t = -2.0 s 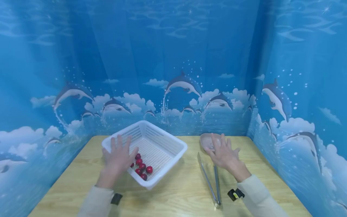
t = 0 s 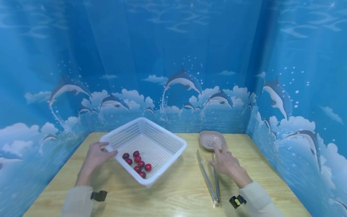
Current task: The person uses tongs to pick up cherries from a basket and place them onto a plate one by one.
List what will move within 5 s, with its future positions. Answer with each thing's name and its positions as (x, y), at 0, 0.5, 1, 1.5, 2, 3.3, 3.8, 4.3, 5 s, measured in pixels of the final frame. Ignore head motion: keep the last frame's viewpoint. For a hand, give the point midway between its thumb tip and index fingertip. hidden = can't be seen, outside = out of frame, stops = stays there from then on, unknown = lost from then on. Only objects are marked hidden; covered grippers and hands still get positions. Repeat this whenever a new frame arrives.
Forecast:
metal tongs: (211, 178) (211, 178) (211, 178) (211, 178) (210, 178) (216, 167) (217, 152) (212, 145) (193, 138)
left hand: (110, 148) (110, 148) (108, 142) (108, 139) (107, 139) stops
right hand: (211, 152) (211, 153) (211, 153) (209, 158) (208, 164) (213, 164) (214, 153) (209, 143) (190, 138)

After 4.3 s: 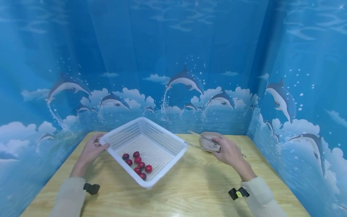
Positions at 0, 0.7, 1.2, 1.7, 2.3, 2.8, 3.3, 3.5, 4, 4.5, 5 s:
metal tongs: (215, 146) (196, 140) (182, 139) (169, 141) (164, 145) (162, 149) (164, 146) (168, 143) (175, 138) (188, 135) (206, 131)
red cherry: (149, 169) (149, 169) (149, 169) (149, 169) (149, 169) (148, 169) (149, 165) (149, 161) (153, 152) (163, 146) (180, 137)
right hand: (211, 145) (192, 140) (178, 140) (168, 141) (163, 146) (160, 150) (163, 148) (166, 146) (173, 140) (186, 137) (203, 132)

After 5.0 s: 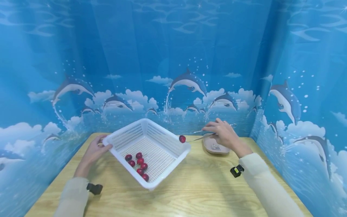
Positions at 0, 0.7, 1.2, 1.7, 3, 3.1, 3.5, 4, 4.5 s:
metal tongs: (209, 133) (226, 134) (232, 136) (235, 138) (236, 143) (236, 143) (237, 142) (231, 132) (222, 130)
red cherry: (182, 139) (200, 137) (208, 138) (212, 140) (213, 144) stops
right hand: (205, 133) (221, 134) (229, 136) (233, 138) (232, 144) (232, 144) (233, 142) (225, 132) (215, 130)

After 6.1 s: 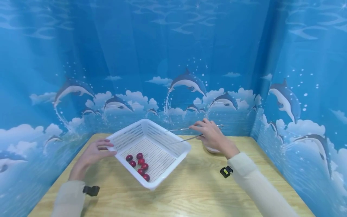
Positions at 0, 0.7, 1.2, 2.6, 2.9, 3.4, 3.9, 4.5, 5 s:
metal tongs: (195, 132) (179, 137) (168, 145) (164, 153) (163, 154) (163, 155) (166, 154) (173, 147) (183, 142)
red cherry: (146, 177) (146, 177) (146, 177) (146, 177) (146, 177) (145, 175) (147, 173) (150, 162) (158, 156)
right hand: (191, 133) (175, 138) (167, 145) (163, 155) (162, 157) (162, 160) (165, 157) (171, 149) (180, 144)

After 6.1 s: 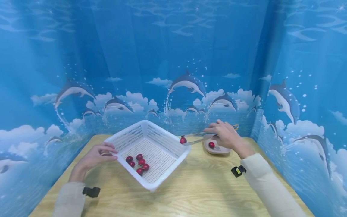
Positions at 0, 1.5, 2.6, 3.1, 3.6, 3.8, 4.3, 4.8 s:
metal tongs: (210, 134) (234, 136) (238, 143) (238, 141) (225, 138) (222, 136) (212, 134) (198, 133)
red cherry: (183, 140) (208, 138) (214, 144) stops
right hand: (208, 134) (230, 137) (235, 144) (233, 140) (220, 136) (217, 136) (206, 135) (192, 135)

